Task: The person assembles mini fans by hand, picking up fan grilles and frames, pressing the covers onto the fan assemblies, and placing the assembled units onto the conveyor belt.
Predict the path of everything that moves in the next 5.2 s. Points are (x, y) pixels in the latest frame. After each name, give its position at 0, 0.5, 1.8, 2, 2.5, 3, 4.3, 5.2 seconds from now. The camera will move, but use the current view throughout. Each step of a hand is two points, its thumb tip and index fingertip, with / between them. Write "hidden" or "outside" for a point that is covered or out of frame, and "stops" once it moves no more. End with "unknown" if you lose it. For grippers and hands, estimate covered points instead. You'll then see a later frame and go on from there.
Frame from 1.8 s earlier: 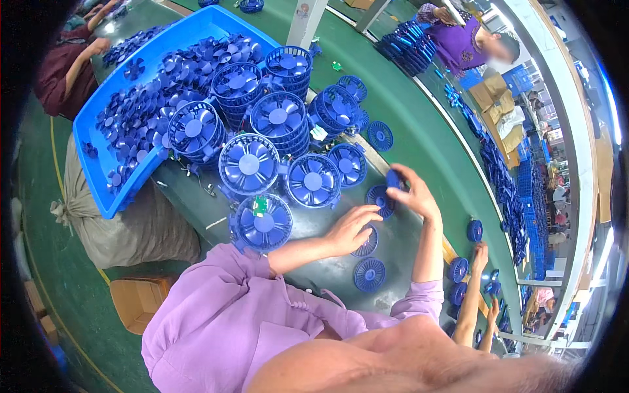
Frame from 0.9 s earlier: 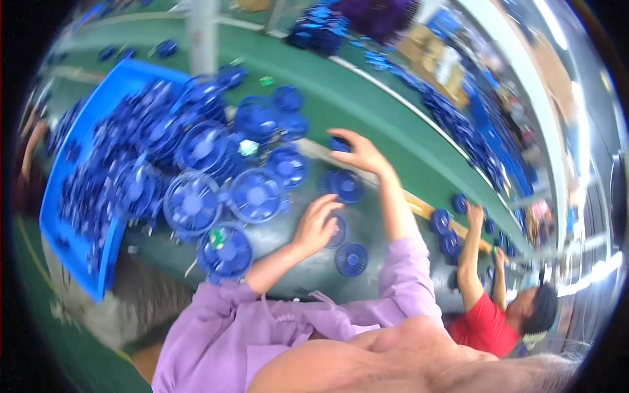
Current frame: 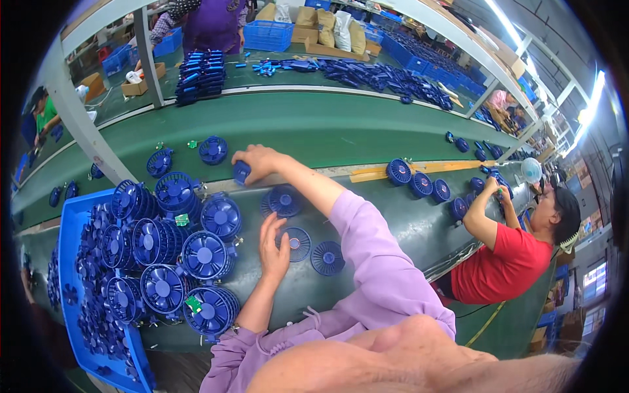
round blue fan grille: (242, 172) (292, 231) (304, 234) (311, 220) (317, 164) (401, 147) stops
round blue fan grille: (285, 200) (285, 200) (285, 200) (285, 200) (285, 200) (302, 213) (303, 187) (345, 140)
blue fan housing with blades: (241, 174) (297, 231) (306, 236) (309, 222) (315, 165) (401, 148) stops
blue fan housing with blades: (213, 150) (213, 150) (213, 150) (213, 150) (213, 150) (253, 145) (277, 183) (339, 141)
left hand: (284, 235)/(282, 221) (282, 228)/(277, 212) (250, 208)/(270, 201) (248, 206)/(263, 198) (298, 162)/(291, 158) (260, 145)/(246, 138) (264, 170)/(276, 164) (296, 144)/(284, 135)
right hand: (247, 183)/(234, 161) (297, 222)/(276, 219) (278, 257)/(267, 209) (283, 244)/(276, 195) (309, 159)/(308, 145) (306, 233)/(287, 201) (285, 202)/(291, 160) (320, 144)/(331, 130)

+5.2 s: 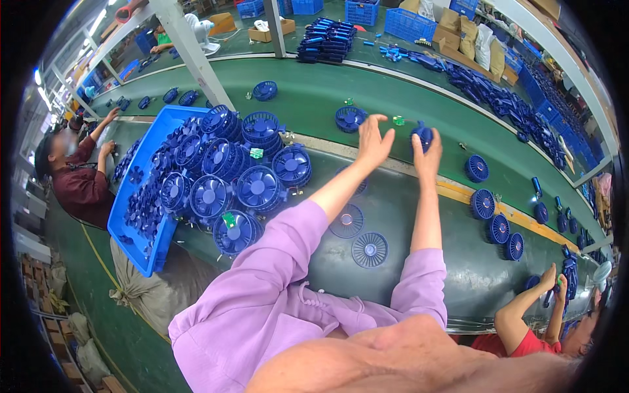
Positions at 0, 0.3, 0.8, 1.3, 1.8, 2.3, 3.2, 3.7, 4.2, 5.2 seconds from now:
round blue fan grille: (424, 137) (509, 182) stops
round blue fan grille: (354, 180) (354, 180) (356, 164) (374, 161) (371, 159) (386, 149) (474, 154) stops
round blue fan grille: (346, 220) (346, 220) (346, 220) (346, 220) (346, 220) (346, 220) (333, 224) (337, 206) (382, 144) (389, 141)
blue fan housing with blades: (421, 138) (508, 183) stops
blue fan housing with blades: (349, 119) (356, 121) (365, 124) (372, 159) (364, 157) (381, 148) (474, 156) stops
blue fan housing with blades: (264, 91) (264, 91) (264, 91) (264, 91) (264, 91) (264, 91) (306, 97) (343, 123) (383, 145) (385, 141)
left hand: (386, 130)/(377, 116) (348, 109)/(341, 95) (351, 115)/(346, 113) (357, 135)/(379, 137) (352, 141)/(357, 136) (376, 146)/(370, 127) (315, 95)/(298, 89) (334, 110)/(331, 108) (381, 124)/(393, 131) (379, 133)/(380, 127)
right hand: (411, 138)/(427, 130) (360, 189)/(356, 160) (361, 169)/(362, 165) (382, 158)/(392, 136) (371, 171)/(377, 137) (390, 155)/(386, 135) (339, 242)/(331, 210) (338, 223)/(337, 189) (381, 159)/(408, 133) (383, 146)/(394, 129)

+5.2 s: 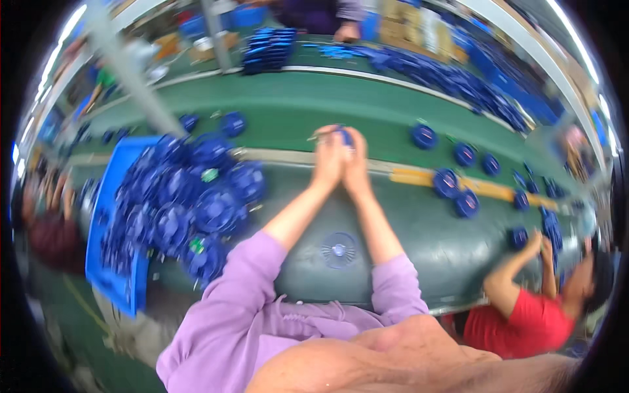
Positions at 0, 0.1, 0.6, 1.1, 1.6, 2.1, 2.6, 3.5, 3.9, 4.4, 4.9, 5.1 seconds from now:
round blue fan grille: (345, 140) (365, 131) (452, 150) stops
round blue fan grille: (339, 250) (339, 250) (339, 250) (341, 250) (356, 173) (338, 162) (325, 172) (334, 145) (385, 133) (400, 147) stops
blue fan housing with blades: (341, 140) (362, 132) (451, 151) stops
blue fan housing with blades: (233, 124) (233, 124) (233, 124) (261, 118) (327, 134) (337, 166) (329, 174) (333, 147) (385, 135) (401, 146) stops
left hand: (330, 134)/(331, 128) (345, 131)/(339, 123) (259, 116)/(248, 107) (258, 121)/(245, 117) (319, 121)/(316, 121) (317, 149)/(333, 148) (302, 156)/(318, 153) (318, 176)/(314, 163) (329, 206)/(330, 208) (340, 199)/(337, 203) (343, 197)/(345, 194) (346, 211)/(347, 206)
right hand: (336, 146)/(345, 128) (355, 136)/(369, 120) (329, 256)/(313, 228) (335, 257)/(327, 228) (360, 170)/(368, 165) (324, 173)/(339, 160) (309, 186)/(311, 158) (325, 154)/(332, 137) (374, 145)/(389, 129) (372, 157)/(379, 145) (368, 172)/(376, 159) (371, 172)/(381, 159)

